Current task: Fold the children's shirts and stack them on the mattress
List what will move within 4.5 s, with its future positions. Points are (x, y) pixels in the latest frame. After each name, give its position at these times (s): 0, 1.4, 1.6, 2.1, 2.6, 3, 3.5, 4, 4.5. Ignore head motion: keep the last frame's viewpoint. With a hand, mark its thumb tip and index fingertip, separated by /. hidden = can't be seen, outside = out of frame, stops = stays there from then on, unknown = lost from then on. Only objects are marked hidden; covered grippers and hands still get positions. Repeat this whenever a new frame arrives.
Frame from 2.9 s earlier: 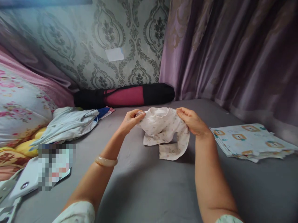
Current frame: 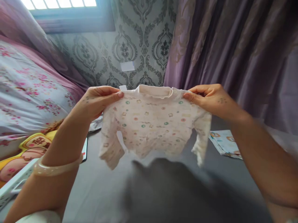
white patterned long-sleeved child's shirt: (155, 124) (151, 140) stops
left hand: (123, 93)/(122, 95) (138, 121)/(138, 122) (139, 122)/(139, 122) (144, 120)/(143, 121) (151, 121)/(151, 119) (164, 126)/(166, 125) (166, 126)/(167, 125) (165, 126)/(167, 124) (172, 129)/(169, 124)
right hand: (185, 95)/(184, 100) (162, 121)/(163, 121) (161, 121)/(161, 120) (157, 120)/(157, 120) (178, 124)/(178, 127) (183, 138)/(187, 140) (188, 132)/(188, 131) (195, 126)/(198, 128) (200, 127)/(199, 129)

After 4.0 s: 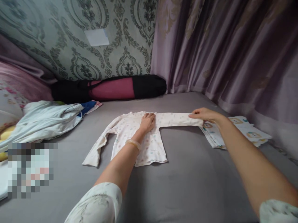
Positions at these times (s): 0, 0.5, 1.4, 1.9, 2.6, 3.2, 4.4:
left hand: (154, 119)/(156, 116) (161, 123)/(158, 116) (159, 121)/(158, 115) (138, 126)/(138, 121) (95, 153)/(90, 153) (72, 127)/(72, 128) unknown
right hand: (187, 118)/(190, 119) (192, 118)/(190, 119) (179, 123)/(181, 119) (146, 120)/(147, 113) (126, 122)/(121, 119) (114, 124)/(116, 119) (163, 148)/(167, 153)

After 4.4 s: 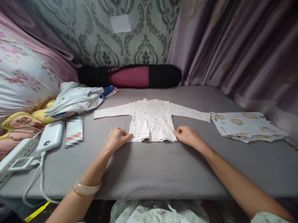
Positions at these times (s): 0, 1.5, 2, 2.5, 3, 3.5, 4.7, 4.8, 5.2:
right hand: (174, 131)/(178, 136) (173, 118)/(175, 124) (171, 116)/(173, 117) (163, 117)/(163, 113) (155, 120)/(158, 113) (155, 130)/(154, 121) (151, 105)/(155, 101) (151, 105)/(155, 101) (139, 106)/(141, 101)

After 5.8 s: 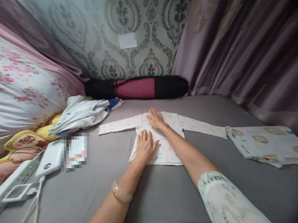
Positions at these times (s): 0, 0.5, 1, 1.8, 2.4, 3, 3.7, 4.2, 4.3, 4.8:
white patterned long-sleeved child's shirt: (158, 137) (158, 137) (158, 137) (160, 137) (168, 137) (175, 135) (163, 138) stops
left hand: (157, 141)/(149, 132) (158, 142)/(151, 133) (159, 144)/(154, 134) (173, 130)/(174, 125) (182, 127)/(178, 117) (183, 129)/(181, 116) (154, 111)/(154, 116) (161, 123)/(151, 112) (160, 125)/(152, 112) (149, 118)/(150, 119)
right hand: (148, 116)/(150, 110) (161, 118)/(165, 113) (184, 116)/(183, 113) (217, 128)/(215, 127) (219, 109)/(220, 109) (197, 102)/(198, 102) (182, 106)/(178, 105) (175, 120)/(175, 116) (172, 125)/(172, 119) (179, 126)/(175, 122)

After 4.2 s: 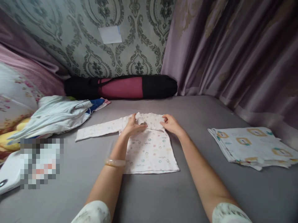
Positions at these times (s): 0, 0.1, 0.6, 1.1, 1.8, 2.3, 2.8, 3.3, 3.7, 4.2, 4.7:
white patterned long-sleeved child's shirt: (148, 142) (148, 141) (148, 142) (148, 142) (146, 142) (146, 142) (146, 142) (141, 143) stops
left hand: (146, 125)/(137, 113) (145, 128)/(137, 113) (134, 120)/(135, 122) (134, 121)/(134, 121) (130, 119)/(131, 121) (130, 120)/(130, 121) (130, 120)/(130, 121) (122, 117)/(121, 117) (118, 118)/(117, 119) (111, 118)/(111, 120) (110, 119)/(110, 121)
right hand: (162, 122)/(162, 118) (158, 127)/(158, 120) (165, 128)/(161, 124) (161, 126)/(162, 126) (153, 120)/(160, 114) (153, 122)/(159, 115) (154, 124)/(162, 118) (142, 126)/(144, 119) (133, 123)/(133, 117) (130, 119)/(133, 115) (132, 118)/(137, 112)

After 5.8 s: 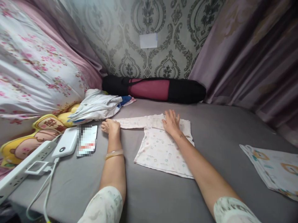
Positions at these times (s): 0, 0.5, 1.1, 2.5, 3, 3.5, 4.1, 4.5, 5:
left hand: (116, 121)/(110, 121) (113, 110)/(113, 113) (118, 100)/(120, 100) (153, 121)/(154, 115) (157, 122)/(153, 117) (162, 121)/(159, 115) (165, 124)/(163, 119) (164, 124)/(159, 119) (156, 121)/(154, 116)
right hand: (163, 119)/(165, 113) (146, 123)/(147, 119) (141, 127)/(147, 116) (177, 123)/(176, 120) (182, 125)/(182, 126) (180, 122)/(179, 118) (168, 125)/(167, 119) (174, 124)/(177, 119) (170, 122)/(175, 117)

